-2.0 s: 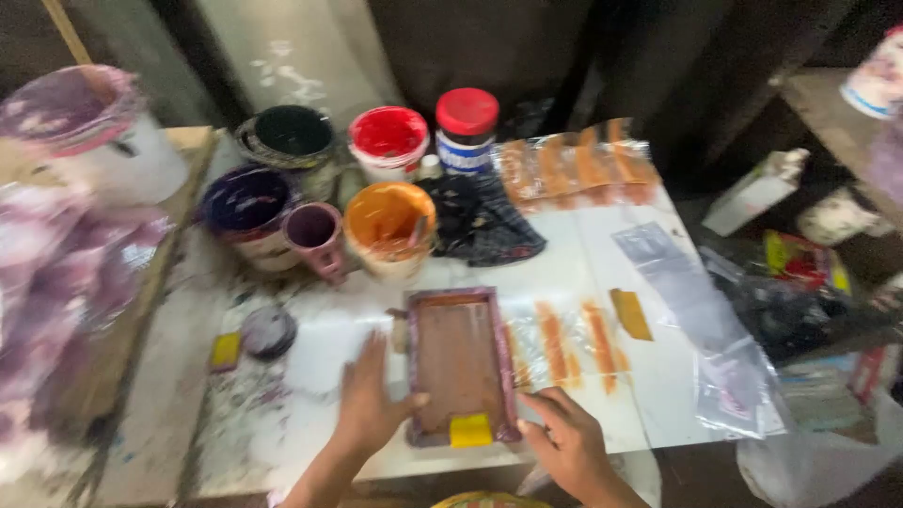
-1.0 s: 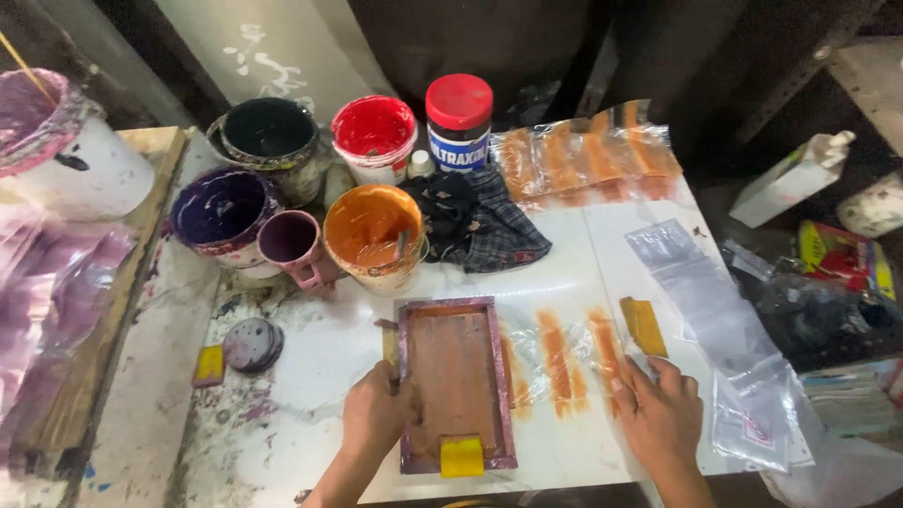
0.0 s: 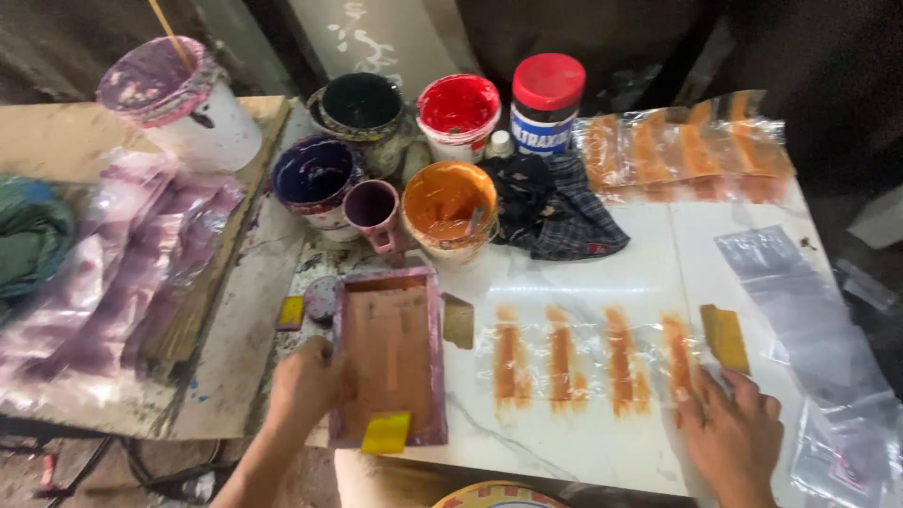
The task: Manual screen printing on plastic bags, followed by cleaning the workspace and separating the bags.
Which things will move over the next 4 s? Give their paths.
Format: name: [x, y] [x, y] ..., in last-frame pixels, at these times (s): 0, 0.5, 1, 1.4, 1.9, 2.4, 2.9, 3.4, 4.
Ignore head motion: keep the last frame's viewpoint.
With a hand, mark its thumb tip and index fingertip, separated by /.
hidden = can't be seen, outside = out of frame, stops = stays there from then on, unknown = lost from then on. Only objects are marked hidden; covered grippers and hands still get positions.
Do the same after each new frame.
purple screen printing frame with yellow squeegee: [388, 358] [363, 363] [372, 361] [371, 346] [361, 338] stops
clear plastic bag strip with orange stripes: [590, 358] [590, 358] [590, 358] [590, 358] [590, 358] [590, 358] [585, 367] [607, 369] [699, 254]
left hand: [342, 358]/[326, 368] [314, 357]/[305, 359] [336, 349]/[319, 354] [320, 339]/[314, 340] [426, 347]/[411, 331] [473, 335]/[471, 319] [473, 332]/[474, 337] [484, 335]/[492, 341] [580, 244]/[586, 242]
right hand: [686, 396]/[703, 373] [714, 398]/[722, 371] [691, 369]/[689, 363] [715, 397]/[720, 368] [705, 382]/[715, 359] [701, 355]/[702, 344] [707, 355]/[704, 360] [729, 365]/[723, 363] [808, 265]/[797, 254]

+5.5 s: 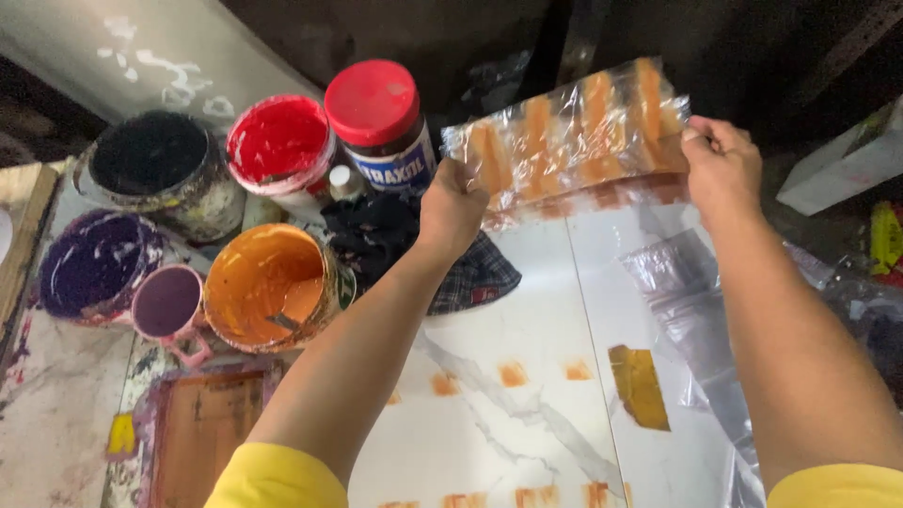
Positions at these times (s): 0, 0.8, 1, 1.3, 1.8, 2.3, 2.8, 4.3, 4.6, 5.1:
clear plastic bag strip with orange stripes: [567, 134] [568, 155] stops
black floral cloth rag: [378, 233] [378, 233] [378, 233] [378, 233] [378, 233] [378, 233] [378, 233] [498, 481] [460, 482] [483, 454]
left hand: [474, 192]/[472, 183] [457, 183]/[459, 196] [479, 186]/[477, 184] [491, 229]/[489, 211] outside/[427, 501] outside outside outside outside outside/[354, 504]
right hand: [690, 132]/[690, 122] [704, 154]/[695, 150] [698, 177]/[697, 174] [682, 255]/[677, 239] [660, 486]/[654, 458] [474, 425]/[462, 402] [388, 269]/[384, 230] outside outside/[477, 501] [590, 498]/[586, 495]

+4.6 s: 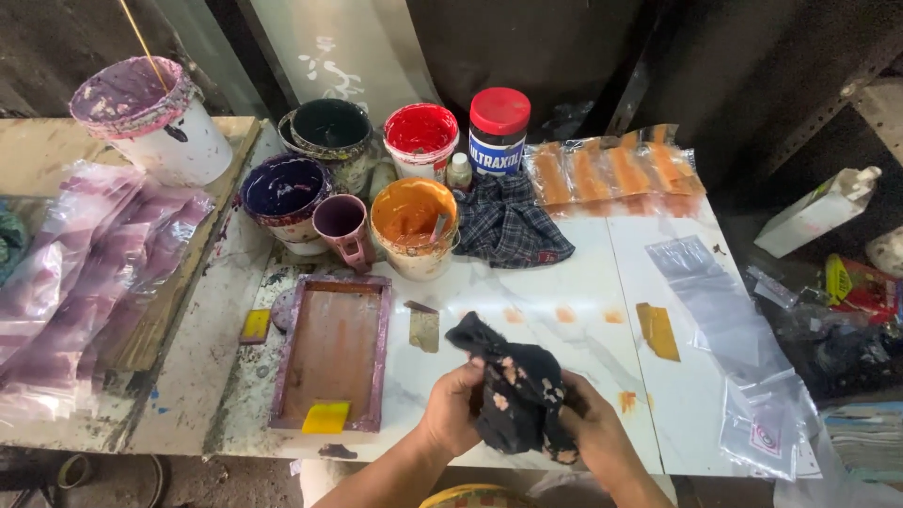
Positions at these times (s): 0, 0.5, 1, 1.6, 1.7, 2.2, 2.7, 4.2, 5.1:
black floral cloth rag: [516, 391] [531, 378] [542, 384] [556, 417] [555, 403] [523, 388] [611, 384] [539, 390] [575, 421]
left hand: [487, 376]/[506, 373] [461, 372]/[461, 360] [495, 402]/[475, 355] [516, 432]/[501, 375] [525, 403]/[505, 353] [488, 401]/[473, 347] [588, 399]/[575, 349] [505, 399]/[489, 345] [549, 417]/[538, 366]
right hand: [547, 403]/[546, 373] [628, 374]/[624, 377] [608, 369]/[634, 336] [571, 450]/[581, 392] [569, 427]/[585, 373] [544, 404]/[550, 355] [614, 387]/[650, 356] [565, 399]/[577, 357] [606, 443]/[613, 399]

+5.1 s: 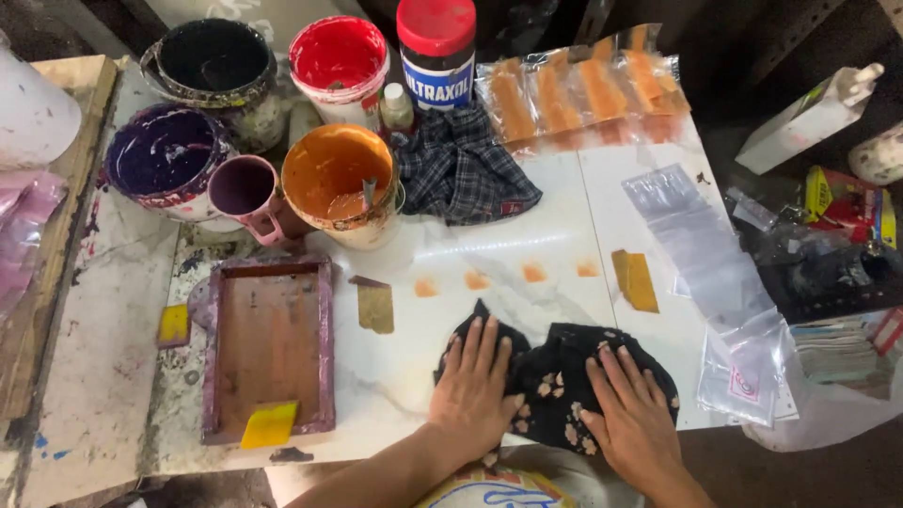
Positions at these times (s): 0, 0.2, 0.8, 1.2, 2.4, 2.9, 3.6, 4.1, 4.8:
black floral cloth rag: [550, 384] [543, 362] [448, 368] [524, 350] [484, 319] [537, 286] [513, 276] [535, 377] [465, 307]
left hand: [522, 394]/[508, 338] [517, 367]/[497, 313] [434, 392]/[402, 343] [500, 369]/[475, 313] [476, 345]/[448, 294] [523, 316]/[504, 266] [494, 291]/[462, 248] [511, 385]/[487, 325] [457, 320]/[431, 278]
right hand: [583, 411]/[590, 363] [570, 385]/[584, 335] [463, 398]/[460, 347] [544, 372]/[557, 326] [493, 336]/[494, 288] [542, 291]/[562, 257] [532, 291]/[545, 253] [551, 414]/[571, 364] [469, 329]/[472, 286]

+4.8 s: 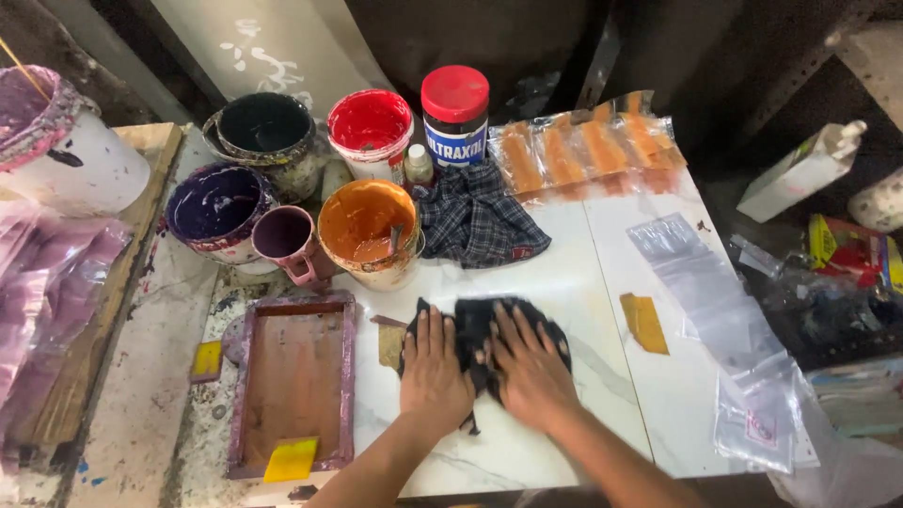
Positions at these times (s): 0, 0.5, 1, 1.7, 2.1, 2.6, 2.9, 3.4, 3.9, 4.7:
black floral cloth rag: [480, 346] [484, 351] [491, 340] [538, 298] [545, 317] [596, 423] [556, 365] [457, 334] [444, 414] [554, 386]
left hand: [472, 358]/[448, 318] [477, 374]/[451, 324] [481, 369]/[450, 323] [534, 334]/[513, 286] [536, 354]/[521, 300] [585, 463]/[588, 400] [542, 391]/[527, 327] [475, 371]/[451, 320] [460, 465]/[426, 408] [533, 350]/[517, 291]
right hand: [484, 366]/[486, 325] [494, 371]/[499, 319] [501, 351]/[510, 307] [545, 311]/[554, 271] [554, 334]/[560, 296] [598, 452]/[601, 401] [580, 401]/[581, 357] [463, 338]/[449, 304] [465, 422]/[433, 394] [552, 463]/[568, 411]

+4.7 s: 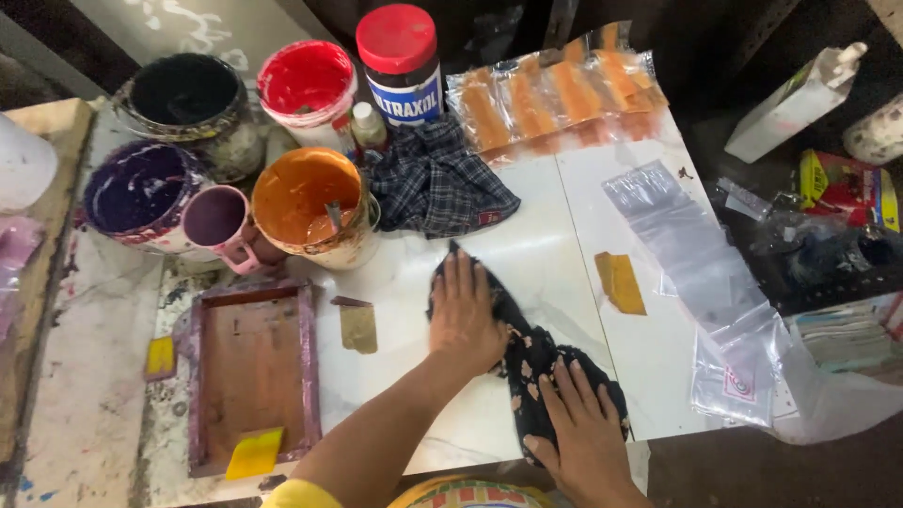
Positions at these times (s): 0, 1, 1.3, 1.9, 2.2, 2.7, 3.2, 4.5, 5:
black floral cloth rag: [525, 356] [569, 376] [508, 372] [409, 368] [414, 420] [501, 405] [552, 346] [492, 392] [585, 372]
left hand: [501, 321]/[481, 259] [555, 394]/[544, 328] [487, 379]/[463, 318] [435, 414]/[390, 368] [402, 425]/[373, 378] [477, 387]/[448, 333] [537, 318]/[521, 265] [467, 405]/[438, 344] [573, 377]/[561, 312]
right hand: [527, 432]/[543, 378] [574, 402]/[599, 353] [528, 401]/[542, 347] [407, 348]/[384, 324] [427, 406]/[420, 414] [537, 440]/[535, 395] [560, 394]/[577, 347] [514, 419]/[529, 362] [595, 408]/[625, 360]

